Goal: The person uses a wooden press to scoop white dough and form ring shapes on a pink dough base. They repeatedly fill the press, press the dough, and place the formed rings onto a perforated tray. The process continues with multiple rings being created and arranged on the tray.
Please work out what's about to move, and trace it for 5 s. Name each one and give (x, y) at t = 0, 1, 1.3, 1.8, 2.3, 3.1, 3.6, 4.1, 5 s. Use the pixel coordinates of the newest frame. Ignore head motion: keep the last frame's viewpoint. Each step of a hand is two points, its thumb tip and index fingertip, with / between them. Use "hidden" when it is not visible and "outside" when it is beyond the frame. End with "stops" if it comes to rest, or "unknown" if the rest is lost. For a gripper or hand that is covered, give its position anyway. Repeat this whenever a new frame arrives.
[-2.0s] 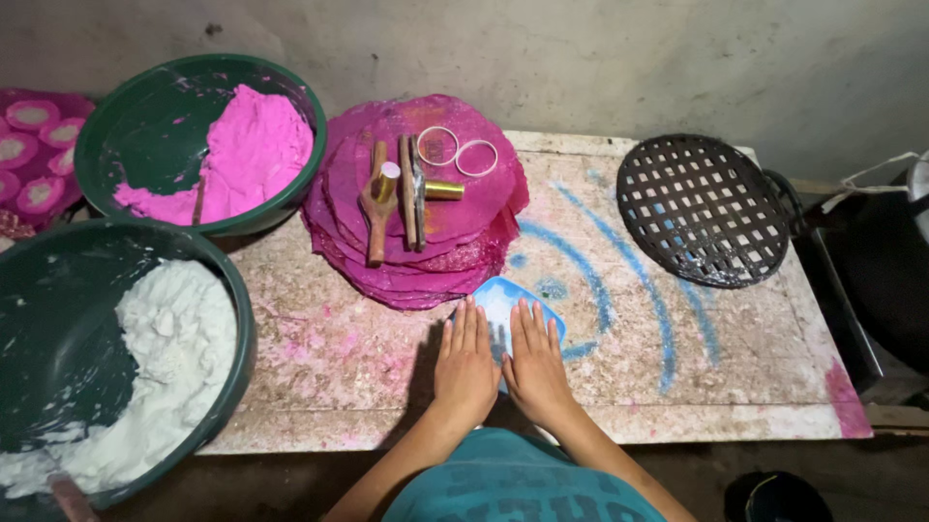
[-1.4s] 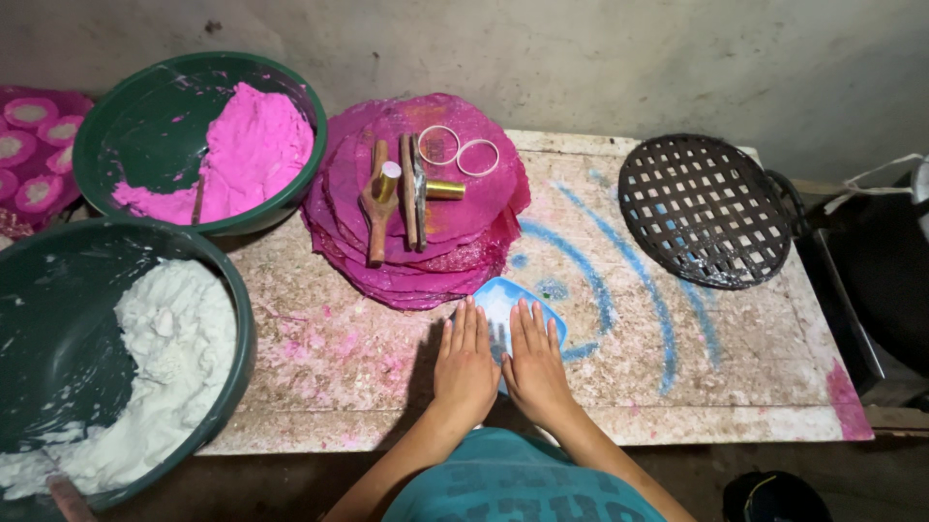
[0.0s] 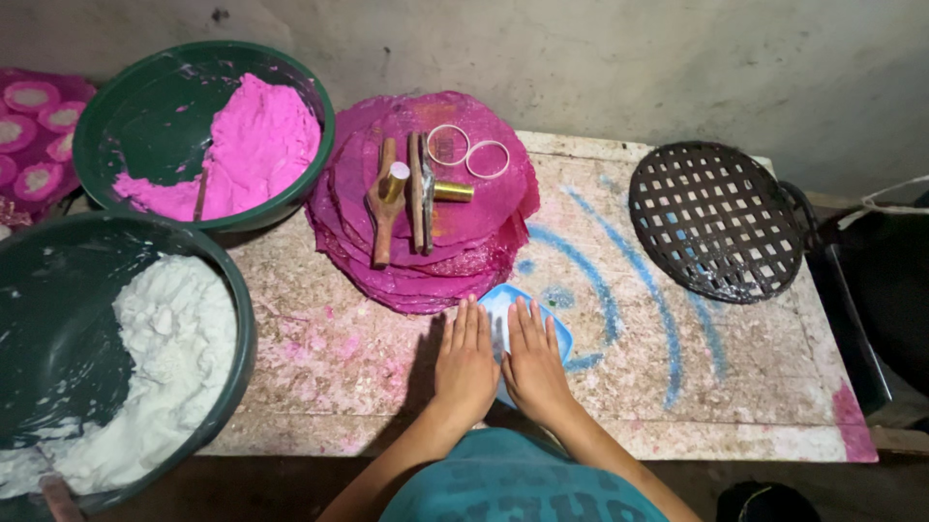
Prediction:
wooden dough press with brass nozzle and white plunger: (424, 191) (424, 191) (418, 178) (582, 222) (584, 238) (584, 238) (584, 238) (584, 238) hidden
white plastic ring mold: (447, 145) (447, 145) (447, 145) (447, 145) (441, 152) (483, 249) (491, 366) (358, 342) (395, 352)
black woven perforated tray: (714, 222) (714, 222) (714, 222) (714, 222) (714, 222) (624, 279) (525, 359) (506, 344) (506, 344)
round pink mesh sheet: (436, 171) (436, 171) (436, 171) (436, 171) (436, 171) (436, 171) (436, 171) (430, 181) (512, 199)
left hand: (496, 356)/(480, 309) (395, 235)/(360, 204) (401, 232)/(368, 198) (432, 204)/(431, 170) (463, 177)/(474, 162) (475, 281)/(480, 274) (469, 391)/(485, 385) (370, 360)/(360, 342) (400, 358)/(393, 345)
right hand: (505, 354)/(515, 307) (423, 205)/(428, 210) (405, 220)/(429, 197) (572, 256)/(588, 248) (686, 224)/(675, 232) (695, 368)/(692, 357) (630, 400)/(641, 393) (503, 206)/(519, 208) (494, 260)/(477, 242)

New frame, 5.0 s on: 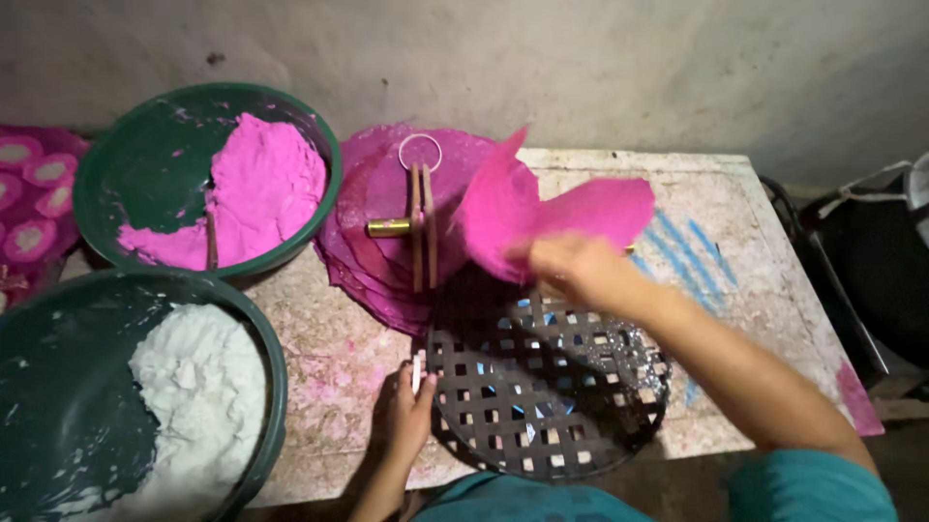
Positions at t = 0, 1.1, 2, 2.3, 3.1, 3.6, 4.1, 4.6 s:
wooden dough press with brass nozzle and white plunger: hidden (587, 232) (556, 478) (503, 432) (117, 455) outside outside outside
white plastic ring mold: (418, 371) (501, 387) (491, 399) stops
round pink mesh sheet: (544, 215) (513, 365) stops
wooden spatula stick with white dough: hidden hidden hidden hidden hidden outside outside (224, 496)
left hand: (431, 379)/(421, 366) (508, 406)/(511, 374) (545, 516)/(557, 493) (511, 499)/(533, 475) (187, 468)/(167, 460) outside outside outside
right hand: (538, 278)/(521, 262) (593, 240)/(601, 242) outside/(634, 484) outside/(691, 518) (320, 380)/(277, 357) (264, 442)/(255, 441) outside outside/(168, 520)

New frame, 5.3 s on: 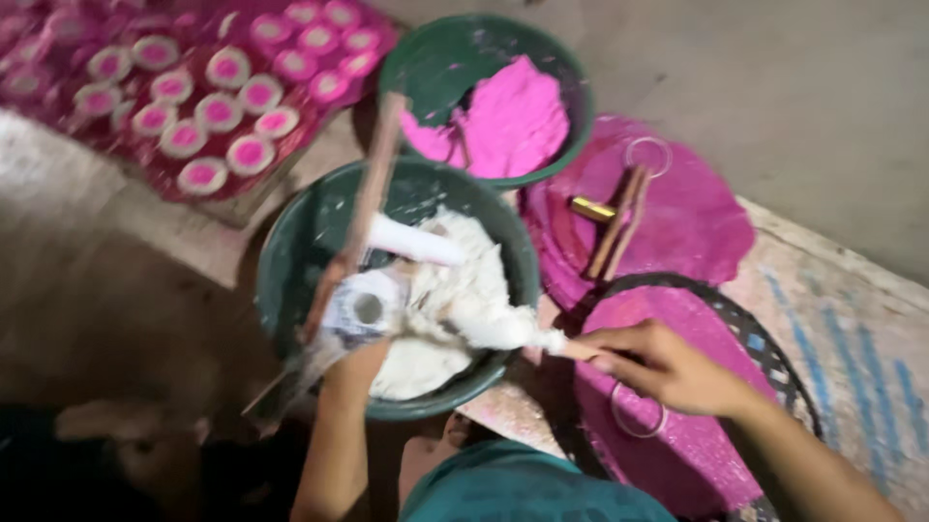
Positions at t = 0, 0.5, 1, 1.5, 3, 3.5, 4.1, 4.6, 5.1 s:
wooden dough press with brass nozzle and white plunger: (360, 290) (649, 322) (711, 354) (722, 349) (723, 286) (624, 252) (643, 290) (796, 436) (816, 459)
wooden spatula stick with white dough: (544, 341) (699, 350) (747, 387) (771, 383) (786, 350) (695, 316) (538, 330) (533, 337) (533, 337)
left hand: (404, 291)/(371, 262) (672, 344)/(678, 310) (730, 377)/(734, 331) (735, 366)/(750, 311) (717, 295)/(711, 217) (645, 293)/(640, 285) (654, 352)/(659, 326) (735, 458)/(735, 433) (796, 489)/(800, 456)
right hand: (597, 365)/(568, 347) (757, 379)/(737, 347) (804, 428)/(805, 405) (827, 427)/(827, 405) (806, 399)/(796, 373) (720, 351)/(714, 322) (604, 364)/(592, 339) outside (883, 519)/outside

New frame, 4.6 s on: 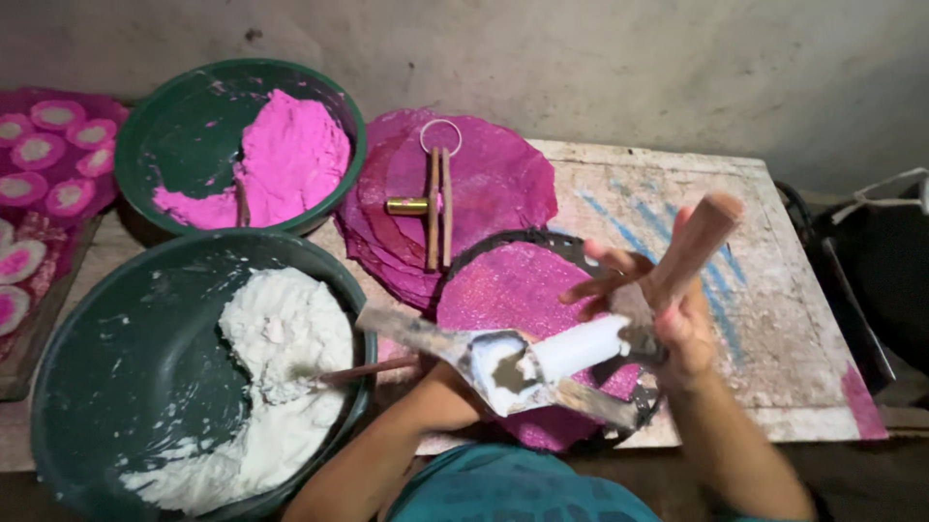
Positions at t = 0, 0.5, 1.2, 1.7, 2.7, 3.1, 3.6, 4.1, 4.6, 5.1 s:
wooden dough press with brass nozzle and white plunger: (537, 362) (557, 375) (575, 356) (530, 325) (540, 322) (560, 319) (608, 292) (665, 315) (668, 327) (665, 325)
white plastic ring mold: (509, 334) (509, 334) (509, 334) (509, 334) (509, 334) (509, 334) (530, 326) (538, 328) (546, 330) (546, 327)
left hand: (530, 395)/(528, 371) (571, 400)/(574, 366) (453, 281)/(507, 256) (406, 264)/(430, 270) (431, 262)/(450, 267) (477, 283)/(514, 298) (529, 342)/(531, 321) (545, 329)/(549, 338) (511, 343)/(521, 328) (516, 381)/(502, 309)
right hand: (664, 319)/(661, 218) (594, 408)/(594, 348) (633, 362)/(611, 417) (573, 326)/(581, 375) (579, 324)/(594, 367) (606, 325)/(608, 361) (653, 324)/(615, 344) (704, 360)/(642, 355) (696, 373)/(640, 362) (691, 375)/(638, 362)

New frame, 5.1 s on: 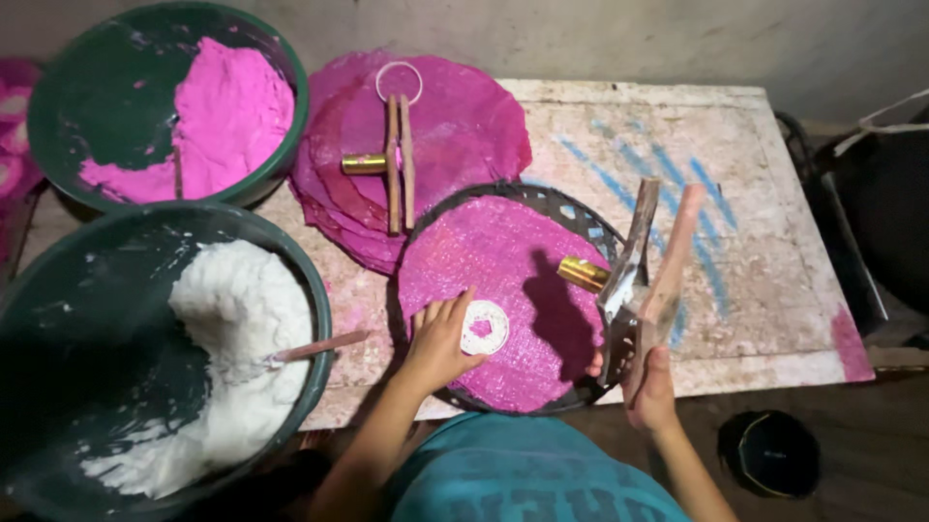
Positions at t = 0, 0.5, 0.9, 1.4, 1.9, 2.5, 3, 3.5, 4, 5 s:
wooden dough press with brass nozzle and white plunger: (639, 294) (636, 292) (621, 290) (629, 290) (612, 292) (631, 291) (636, 284) (637, 283) (621, 292) (529, 305)
white plastic ring mold: (482, 328) (447, 290) (466, 329) stops
white dough ring: (483, 328) (483, 328) (480, 331) (371, 320) (157, 345) stops
left hand: (484, 358)/(467, 285) (470, 332)/(447, 277) (483, 357)/(468, 307) (345, 330)/(352, 308) (397, 302)/(390, 275) (420, 259)/(419, 244) (420, 252)/(422, 245) (417, 285)/(382, 259) (445, 325)/(407, 288) (426, 286)/(460, 239)
right hand: (662, 347)/(611, 332) (660, 344)/(612, 331) (647, 341)/(600, 330) (653, 342)/(608, 326) (641, 329)/(605, 314) (652, 344)/(606, 330) (655, 338)/(612, 320) (656, 337)/(609, 323) (644, 344)/(603, 330) (588, 327)/(563, 358)

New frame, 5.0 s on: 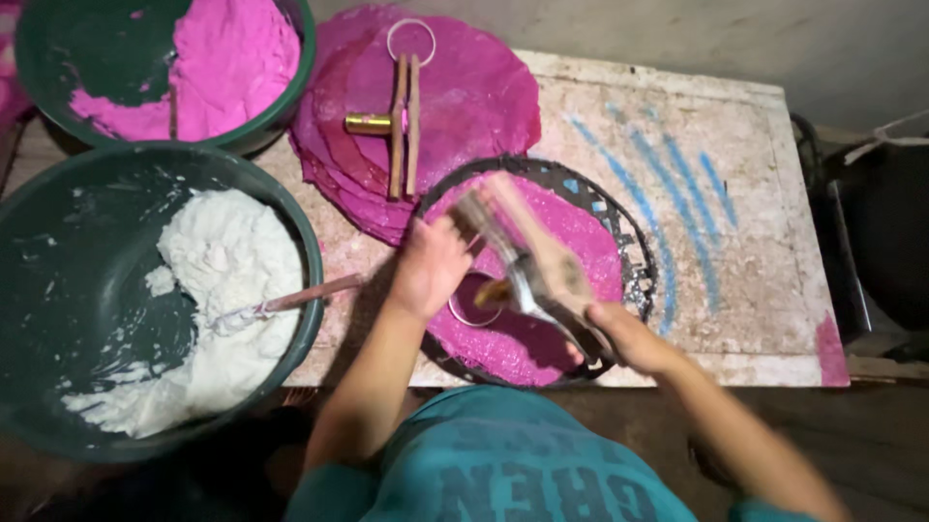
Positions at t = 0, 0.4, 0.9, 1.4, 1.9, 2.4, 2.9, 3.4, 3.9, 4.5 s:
wooden dough press with brass nozzle and white plunger: (540, 276) (522, 276) (558, 241) (509, 271) (501, 276) (479, 262) (508, 249) (528, 228) (579, 258) (603, 274)
left hand: (441, 243)/(477, 201) (390, 202)/(437, 191) (185, 241)/(182, 211) (378, 206)/(416, 216) (384, 219)/(410, 234) (368, 198)/(395, 218) (398, 200)/(443, 203) (444, 254)/(436, 231) (452, 289)/(453, 267) (474, 325)/(438, 254)
right hand: (596, 303)/(566, 334) (577, 265)/(580, 315) (608, 249)/(579, 277) (553, 267)/(573, 309) (531, 276)/(549, 304) (512, 271)/(518, 277) (551, 257)/(562, 280) (565, 255)/(561, 275) (613, 307)/(573, 305) (629, 325)/(586, 327)

